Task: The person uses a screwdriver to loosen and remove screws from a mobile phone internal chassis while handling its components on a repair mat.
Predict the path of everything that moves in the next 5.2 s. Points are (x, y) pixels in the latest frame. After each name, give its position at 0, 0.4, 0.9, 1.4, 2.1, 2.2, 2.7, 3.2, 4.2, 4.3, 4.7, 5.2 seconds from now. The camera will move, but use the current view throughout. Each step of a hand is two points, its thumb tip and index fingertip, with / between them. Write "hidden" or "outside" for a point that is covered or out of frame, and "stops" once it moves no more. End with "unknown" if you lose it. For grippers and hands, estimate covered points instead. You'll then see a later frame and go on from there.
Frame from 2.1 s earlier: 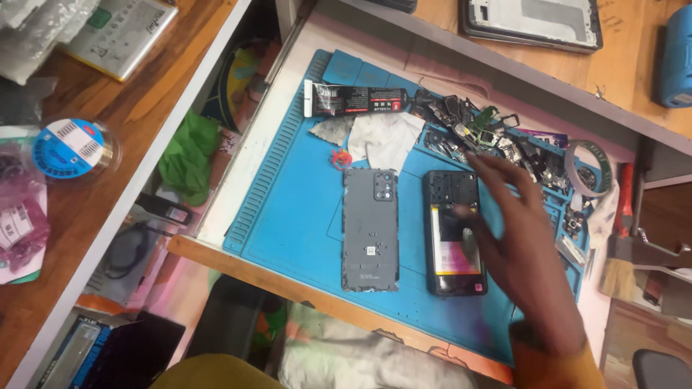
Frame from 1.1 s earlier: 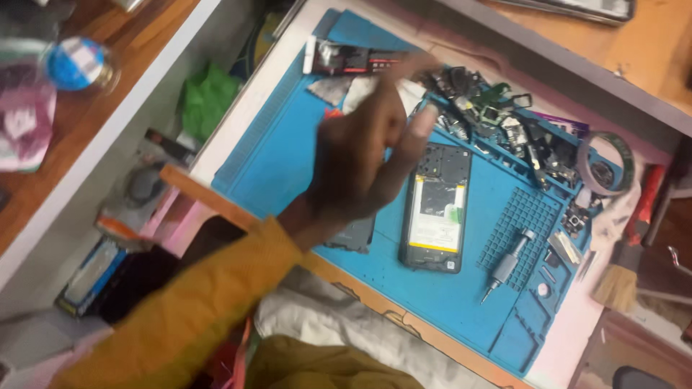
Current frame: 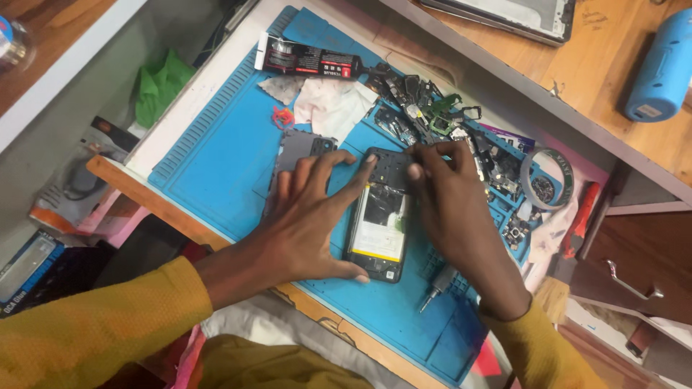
opened phone with exposed battery: (382, 216) (393, 226) (400, 241) (407, 259) (398, 265) (399, 266) (388, 260) (390, 256) (382, 247) (381, 247) (383, 255) (383, 249)
left hand: (357, 285)/(374, 157) (392, 202)/(391, 142) (405, 184)/(404, 183) (385, 210)/(391, 214) (385, 236)/(398, 227) (384, 239)/(396, 227) (360, 243)/(360, 237) (358, 252)/(363, 230) (345, 247)/(357, 238) (348, 238)/(360, 226) (357, 243)/(364, 232) (351, 257)/(359, 225)
right hand: (415, 169)/(413, 150) (448, 185)/(434, 172) (465, 202)/(443, 194) (456, 233)/(444, 225) (455, 252)/(441, 240) (452, 257)/(437, 241) (432, 256)/(413, 249) (420, 255)/(402, 241) (404, 270)/(385, 258) (405, 268)/(385, 255) (412, 255)/(389, 262) (405, 264)/(383, 252)

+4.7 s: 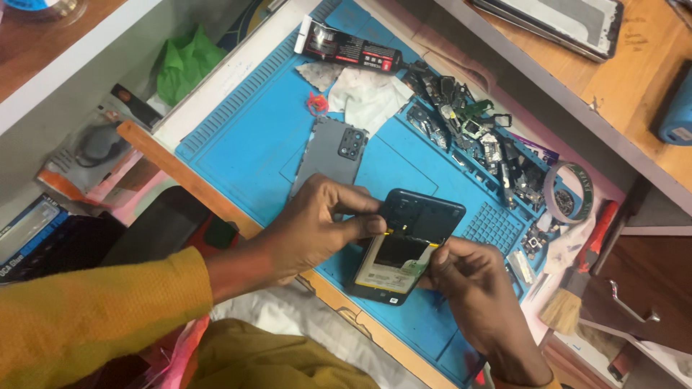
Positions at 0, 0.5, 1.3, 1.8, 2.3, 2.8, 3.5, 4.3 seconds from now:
opened phone with exposed battery: (403, 246) (403, 241) (454, 199) (485, 271) (475, 288) (452, 250) (442, 245) (433, 217)
left hand: (385, 229)/(389, 220) (374, 243)/(383, 214) (410, 198)/(398, 111) (459, 268)/(488, 248) (450, 284)/(452, 280) (445, 265)/(450, 243) (396, 232)/(426, 227) (399, 208)/(430, 194)
right hand: (433, 249)/(408, 254) (426, 257)/(404, 243) (530, 241)/(522, 216) (503, 280)/(518, 253) (497, 301)/(499, 272) (504, 272)/(505, 244) (474, 263)/(475, 236) (462, 239)/(455, 229)

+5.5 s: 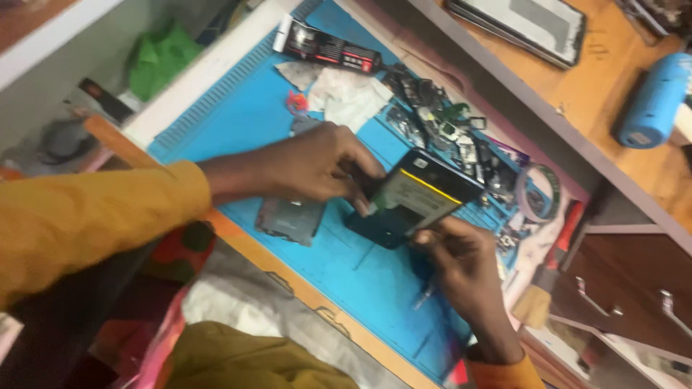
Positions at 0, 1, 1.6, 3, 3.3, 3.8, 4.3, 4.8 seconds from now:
opened phone with exposed battery: (413, 199) (406, 219) (407, 246) (404, 213) (391, 206) (367, 193) stops
grey phone back cover: (296, 200) (296, 200) (296, 200) (296, 200) (296, 200) (301, 176) (315, 180) (315, 180)
silver precision screwdriver: (430, 287) (430, 287) (430, 287) (430, 287) (430, 287) (430, 287) (427, 218) (298, 148)
left hand: (359, 202)/(384, 190) (393, 168)/(406, 151) (389, 177)/(397, 169) (359, 265)/(356, 255) (301, 182)/(300, 144) (323, 220)/(324, 152) (306, 171)/(303, 111) (298, 189)/(306, 139)
right hand: (414, 234)/(408, 225) (440, 230)/(416, 223) (467, 220)/(436, 233) (444, 181)/(443, 152) (424, 181)/(442, 145) (441, 220)/(479, 196) (451, 226)/(468, 184) (360, 182)/(384, 124)

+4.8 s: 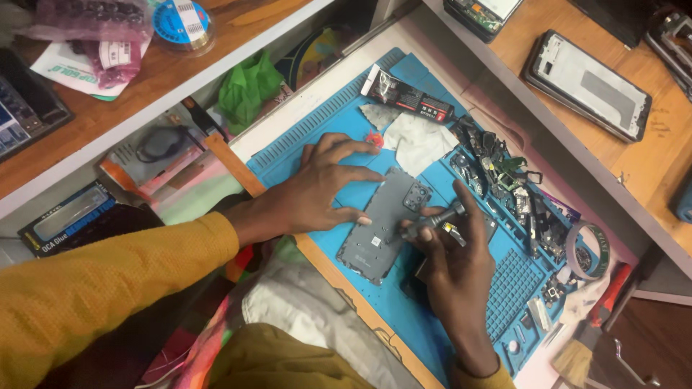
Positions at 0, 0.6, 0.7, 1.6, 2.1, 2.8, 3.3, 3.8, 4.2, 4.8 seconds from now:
silver precision screwdriver: (430, 221) (425, 217) (431, 214) (436, 244) (427, 244) (431, 242) (477, 241) (548, 253) stops
left hand: (364, 226)/(379, 183) (362, 226)/(377, 184) (362, 227)/(377, 185) (387, 266)/(400, 231) (393, 264)/(383, 250) (391, 262)/(379, 250) (386, 259)/(378, 248) (364, 240)/(375, 247) (367, 239)/(374, 244) (372, 240)/(374, 241)
right hand: (426, 231)/(457, 183) (423, 232)/(458, 184) (426, 225)/(465, 180) (443, 245)/(476, 214) (436, 246)/(469, 213) (439, 244)/(472, 210) (486, 248)/(514, 219) (530, 253)/(568, 235) (531, 251)/(574, 232) (526, 255)/(587, 236)

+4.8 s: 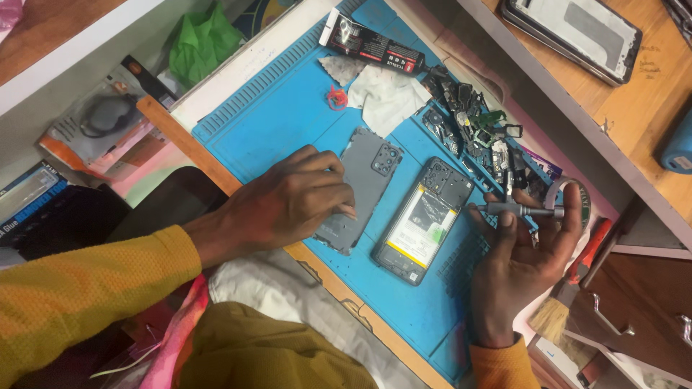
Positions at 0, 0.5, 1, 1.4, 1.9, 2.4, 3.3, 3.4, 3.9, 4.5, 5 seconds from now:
silver precision screwdriver: (512, 210) (512, 208) (508, 208) (502, 212) (492, 205) (491, 203) (487, 198) (490, 200) (490, 205) (490, 191) (464, 227)
left hand: (338, 207)/(339, 208) (338, 208)/(340, 209) (342, 208)/(340, 207) (342, 209)/(340, 209) (335, 207)/(341, 210) (337, 210)/(344, 209) (375, 217)/(383, 210) (398, 217)/(410, 207) (405, 216)/(428, 200) (408, 235)/(444, 206) (384, 240)/(389, 238)
right hand: (509, 214)/(575, 189) (513, 209)/(566, 187) (510, 209)/(563, 186) (500, 216)/(551, 191) (489, 217)/(511, 193) (492, 209)/(514, 179) (490, 203)/(493, 178) (492, 209)/(505, 177) (502, 216)/(510, 183) (481, 204)/(521, 169) (461, 231)/(509, 195)

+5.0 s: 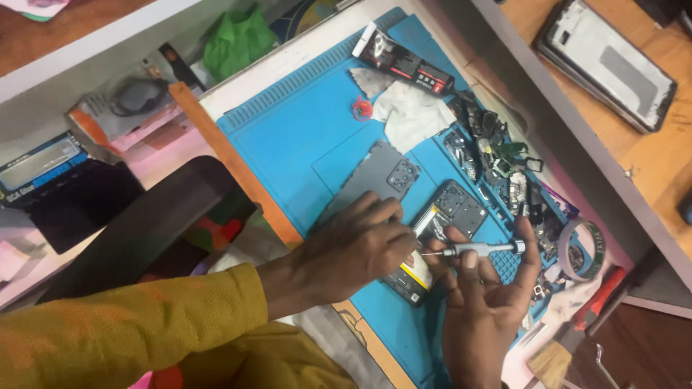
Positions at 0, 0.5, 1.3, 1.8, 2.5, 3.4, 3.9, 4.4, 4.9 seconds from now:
silver precision screwdriver: (474, 250) (473, 248) (470, 250) (474, 253) (474, 252) (504, 218) stops
left hand: (390, 252)/(395, 251) (391, 257)/(399, 251) (395, 258)/(412, 247) (397, 260)/(407, 252) (397, 260)/(414, 248) (386, 257)/(391, 260) stops
right hand: (471, 253)/(523, 223) (460, 254)/(526, 223) (459, 255)/(525, 224) (463, 257)/(534, 227) (465, 257)/(532, 227) (494, 220)/(552, 199) (491, 216)/(560, 201) (491, 217)/(561, 203) (487, 217)/(564, 205)

